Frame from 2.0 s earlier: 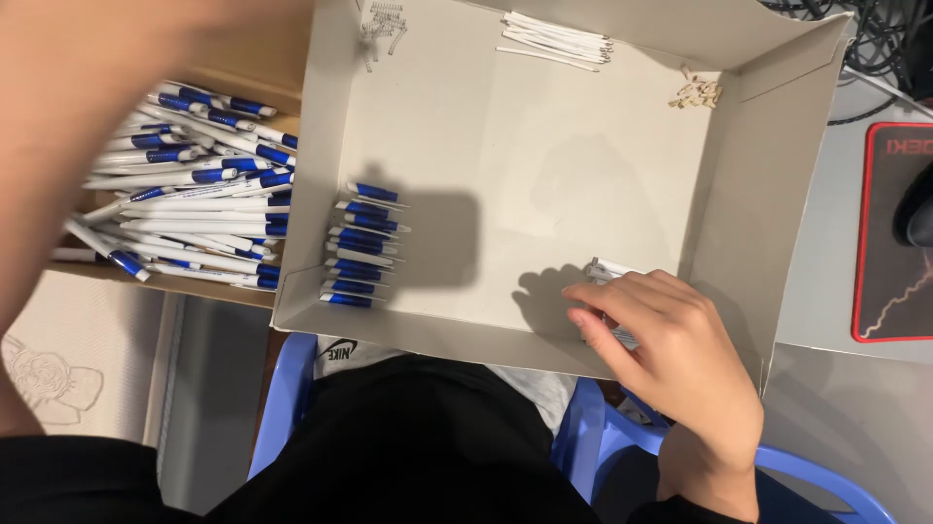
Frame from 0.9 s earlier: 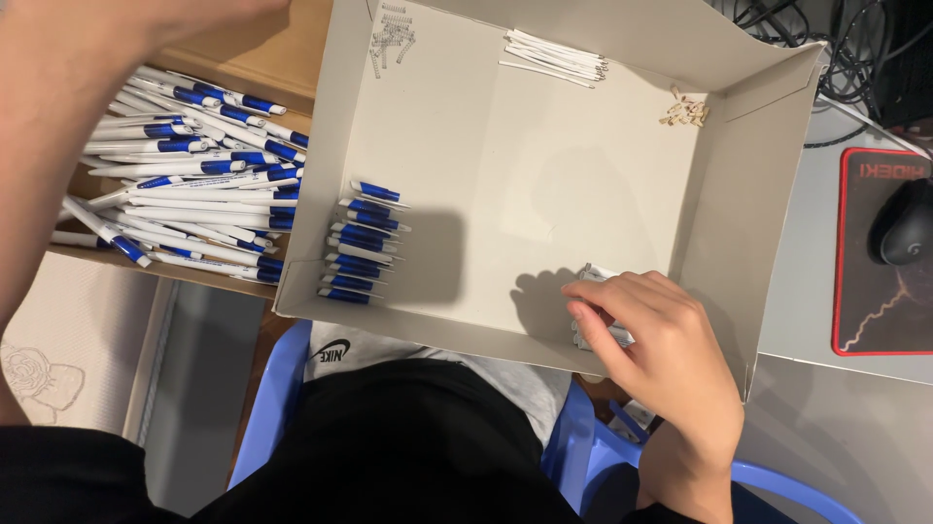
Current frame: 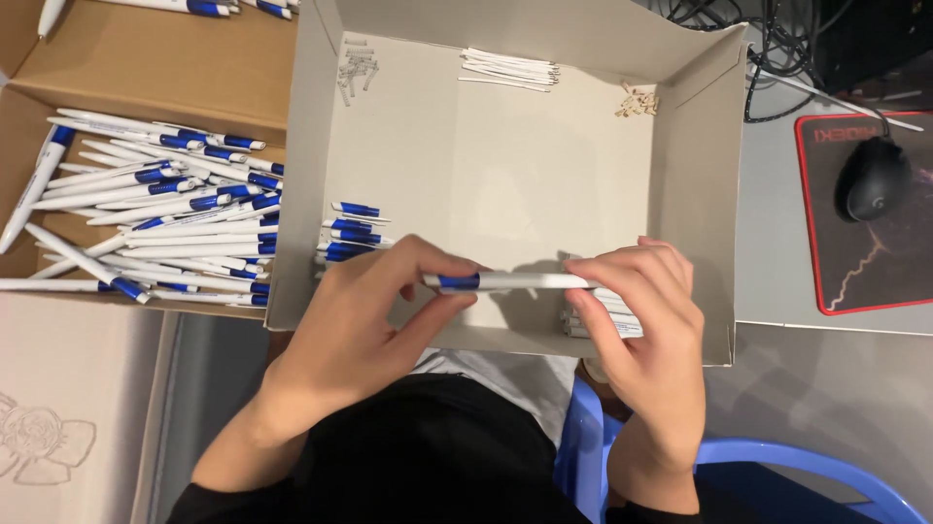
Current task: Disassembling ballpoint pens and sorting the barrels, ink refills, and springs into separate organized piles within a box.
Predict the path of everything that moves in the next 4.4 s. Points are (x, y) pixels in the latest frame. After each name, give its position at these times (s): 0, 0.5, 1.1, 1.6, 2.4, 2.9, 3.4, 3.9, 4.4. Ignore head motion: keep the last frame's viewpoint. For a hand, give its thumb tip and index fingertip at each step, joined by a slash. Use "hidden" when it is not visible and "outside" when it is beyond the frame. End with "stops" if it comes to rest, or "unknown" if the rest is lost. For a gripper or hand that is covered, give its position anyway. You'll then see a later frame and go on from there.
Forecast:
left hand: (466, 302)/(463, 276) (455, 279)/(456, 250) (457, 272)/(464, 256) (465, 290)/(473, 284) (467, 288)/(473, 262) stops
right hand: (573, 287)/(568, 277) (577, 265)/(566, 294) (562, 271)/(559, 280) (565, 281)/(559, 295) (560, 282)/(556, 291) (563, 275)/(559, 294) (564, 274)/(552, 281) (560, 276)/(548, 283) (556, 277)/(545, 284)

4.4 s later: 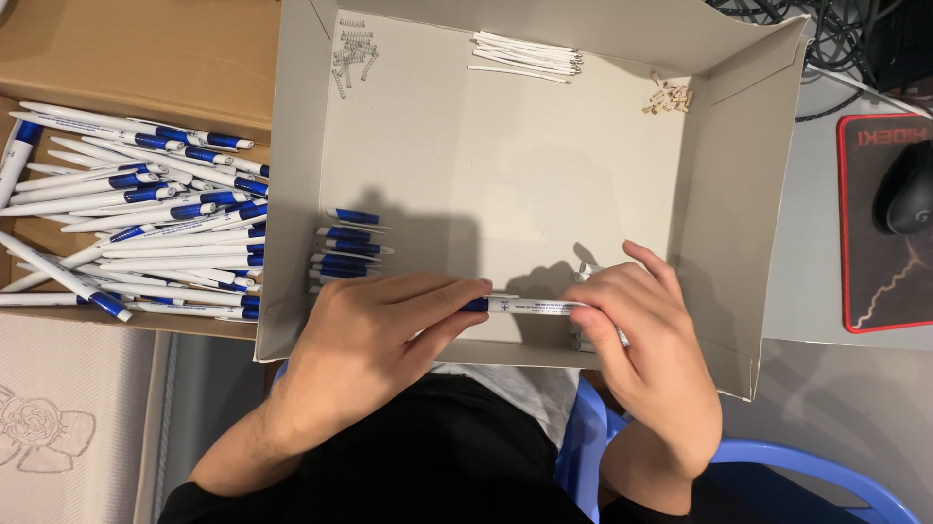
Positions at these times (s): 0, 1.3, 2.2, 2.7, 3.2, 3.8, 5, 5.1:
white pen barrel: (551, 307) (551, 309) (551, 310) (553, 309) (569, 299) (570, 310) (584, 325) (587, 324)
blue pen top with white clip: (474, 304) (476, 306) (475, 306) (474, 308) (471, 298) (460, 296) (438, 322) (436, 322)
thin white ink refill: hidden hidden hidden hidden hidden (506, 309) (516, 327) (515, 326)
left hand: (478, 316)/(486, 288) (480, 315)/(483, 290) (480, 317)/(483, 294) (482, 317)/(479, 302) (472, 308)/(474, 288) (466, 317)/(470, 283) (494, 338)/(442, 348) (495, 335)/(451, 347)
right hand: (578, 308)/(564, 309) (563, 319)/(563, 305) (560, 320)/(552, 298) (558, 312)/(558, 309) (571, 301)/(573, 301) (575, 313)/(577, 313) (606, 321)/(600, 320) (608, 321)/(601, 320)

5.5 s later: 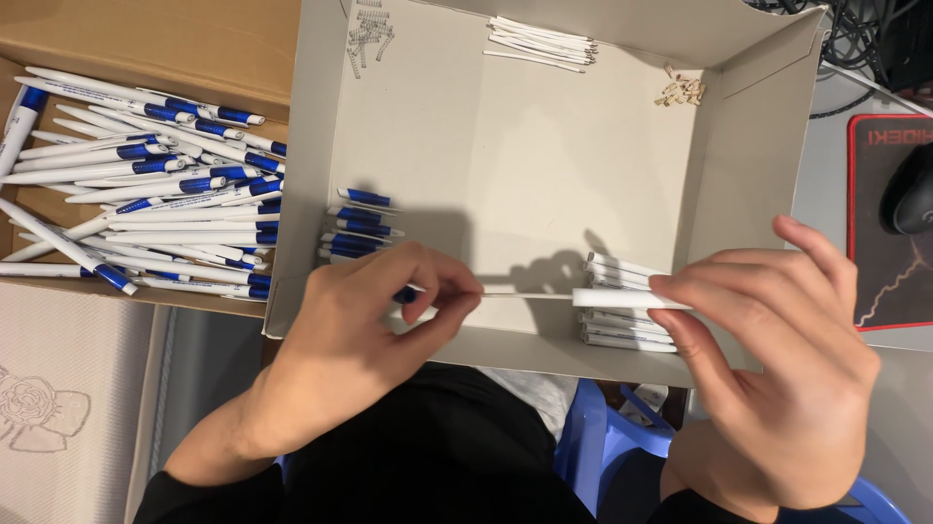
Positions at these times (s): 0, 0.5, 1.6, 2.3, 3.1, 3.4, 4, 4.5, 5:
white pen barrel: (636, 298) (692, 288) (627, 329) stops
blue pen top with white clip: (407, 294) (352, 286) (325, 283) (329, 299) (245, 306) (243, 304) (317, 310) (303, 314) (334, 316)
thin white ink refill: (539, 295) (509, 275) (487, 270) (485, 290) (428, 266) (422, 262) (477, 108) (503, 37) hidden
small metal spring: hidden (561, 275) (539, 268) (562, 294) (426, 116) (385, 63) hidden hidden hidden
tiny beige refill end piece: hidden hidden hidden hidden hidden hidden hidden (382, 275) (405, 272)
left hand: (465, 302)/(406, 318) (422, 286)/(363, 312) (394, 277)/(326, 310) (399, 287)/(339, 316) (336, 278)/(249, 323) (332, 276)/(244, 317) (388, 288)/(357, 299) (367, 287)/(313, 322) (394, 288)/(344, 321)
right hand: (663, 295)/(661, 298) (707, 291)/(713, 289) (638, 347)/(663, 342) (575, 295)/(574, 296) (417, 60)/(412, 65) (375, 19)/(387, 47) (505, 239)/(499, 240) (580, 58)/(576, 67) (439, 254)/(430, 262)

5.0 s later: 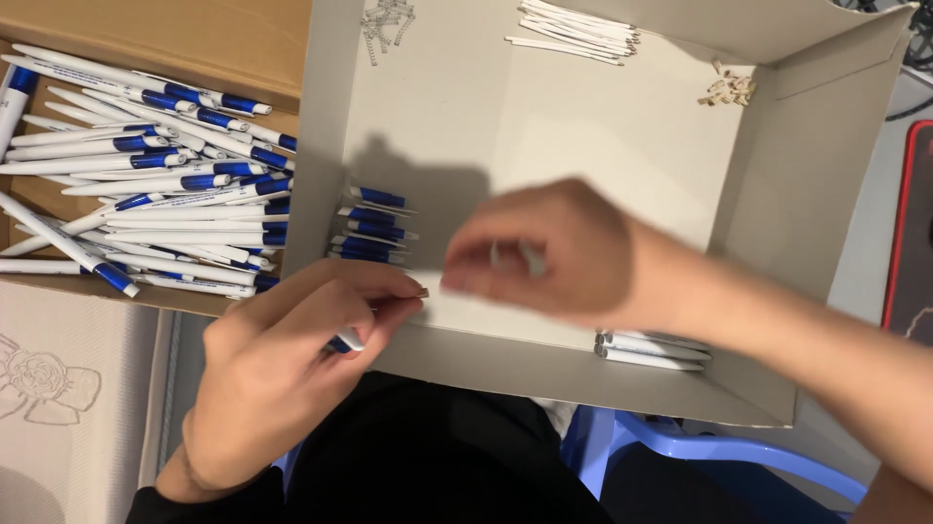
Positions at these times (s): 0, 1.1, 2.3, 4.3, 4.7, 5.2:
blue pen top with white clip: (345, 341) (419, 296) (435, 302) hidden hidden hidden
white pen barrel: hidden hidden hidden (218, 446) (622, 326) (589, 312)
left hand: (411, 309)/(356, 347) (405, 309)/(423, 296) (433, 319)/(436, 279) (84, 466)/(47, 486) (505, 305)/(501, 300) (492, 305)/(507, 282)
right hand: (459, 271)/(449, 277) (772, 109)/(759, 114) (457, 319)/(427, 307) (663, 387)/(654, 349) (636, 337)/(640, 320) (657, 308)/(634, 334)

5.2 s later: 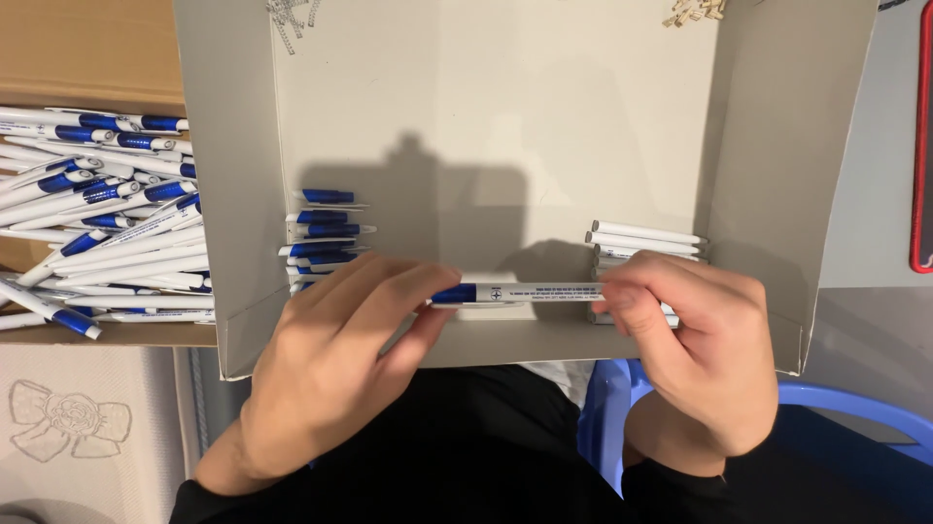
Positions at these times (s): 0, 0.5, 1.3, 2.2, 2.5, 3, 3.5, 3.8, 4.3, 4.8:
white pen barrel: (548, 293) (551, 300) (568, 290) (566, 275) (566, 277) (553, 266) (552, 269) (552, 275) stops
blue pen top with white clip: (452, 294) (458, 301) (451, 291) (437, 289) (441, 281) (432, 275) (433, 277) (437, 281) (440, 285) (440, 291)
left hand: (440, 301)/(446, 276) (447, 320)/(450, 286) (427, 300)/(435, 279) (423, 303)/(428, 279) (429, 295)/(438, 272) (423, 293)/(429, 262) (418, 294)/(427, 267) (423, 298)/(432, 275) (417, 298)/(434, 273) (428, 307)/(437, 280)
right hand: (624, 276)/(607, 307) (613, 294)/(602, 295) (613, 285)/(609, 295) (605, 276)/(602, 276) (619, 253)/(652, 317) (620, 270)/(584, 261) (594, 273)/(592, 266) (606, 265)/(599, 291) (585, 283)/(584, 283) (584, 281)/(582, 284)

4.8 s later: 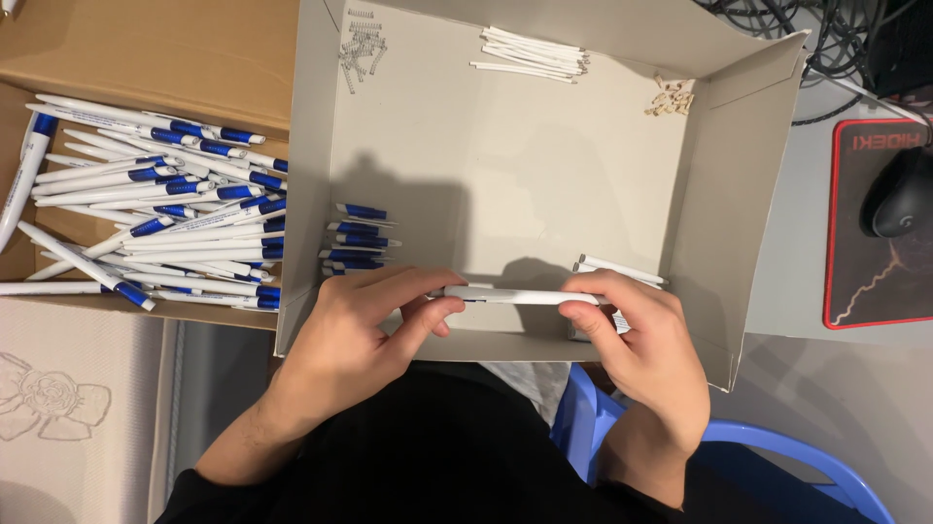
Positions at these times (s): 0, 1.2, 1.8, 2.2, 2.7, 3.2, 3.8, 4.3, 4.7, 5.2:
white pen barrel: (547, 297) (563, 288) (567, 305) (575, 315) (632, 305) (653, 304) (662, 275) (619, 321) (617, 324) hidden
blue pen top with white clip: (464, 294) (450, 274) (428, 311) (428, 318) (371, 308) (345, 300) (326, 295) (318, 298) (308, 301) (307, 305)
thin white ink refill: hidden hidden (499, 310) (496, 323) (507, 301) (493, 288) (479, 272) (475, 272) (469, 274) (463, 270)
small metal spring: hidden hidden hidden hidden hidden (551, 305) (472, 311) stops
left hand: (454, 305)/(461, 287) (436, 293)/(445, 263) (493, 340)/(481, 296) (487, 336)/(474, 310) (431, 311)/(414, 306) (412, 300)/(378, 300) (399, 290)/(342, 295) (389, 286)/(326, 302) (387, 288)/(316, 306) (384, 291)/(321, 309)
right hand: (568, 301)/(565, 303) (572, 297)/(559, 286) (595, 306)/(573, 287) (601, 307)/(573, 299) (666, 295)/(641, 287) (680, 299)/(664, 284) (683, 289)/(675, 272) (638, 334)/(648, 339) (630, 339)/(665, 355) (514, 291)/(501, 312)

